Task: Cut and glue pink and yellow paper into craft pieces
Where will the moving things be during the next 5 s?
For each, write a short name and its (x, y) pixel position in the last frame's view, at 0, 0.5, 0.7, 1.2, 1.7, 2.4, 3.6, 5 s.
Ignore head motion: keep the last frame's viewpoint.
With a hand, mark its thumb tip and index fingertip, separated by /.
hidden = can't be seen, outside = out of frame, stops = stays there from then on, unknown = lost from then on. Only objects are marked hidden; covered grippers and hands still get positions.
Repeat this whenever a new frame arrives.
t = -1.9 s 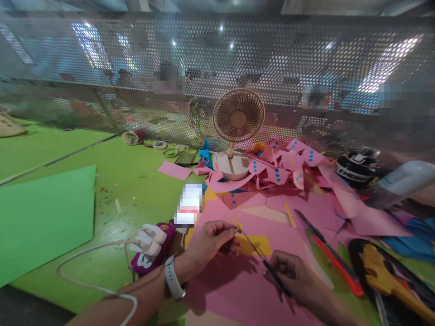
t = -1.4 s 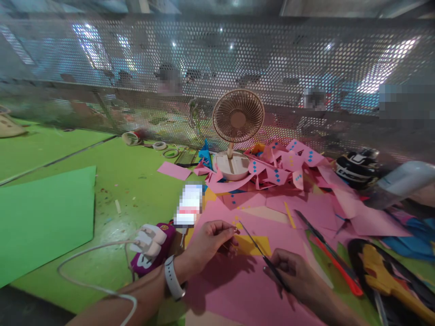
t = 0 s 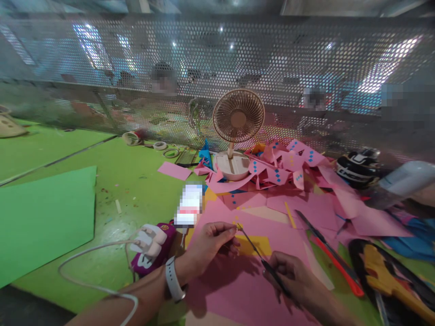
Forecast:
right hand: (257, 273)/(270, 278) (258, 271)/(269, 278) (259, 270)/(270, 278) (261, 270)/(273, 277) (262, 265)/(272, 275) (262, 269)/(270, 279) stops

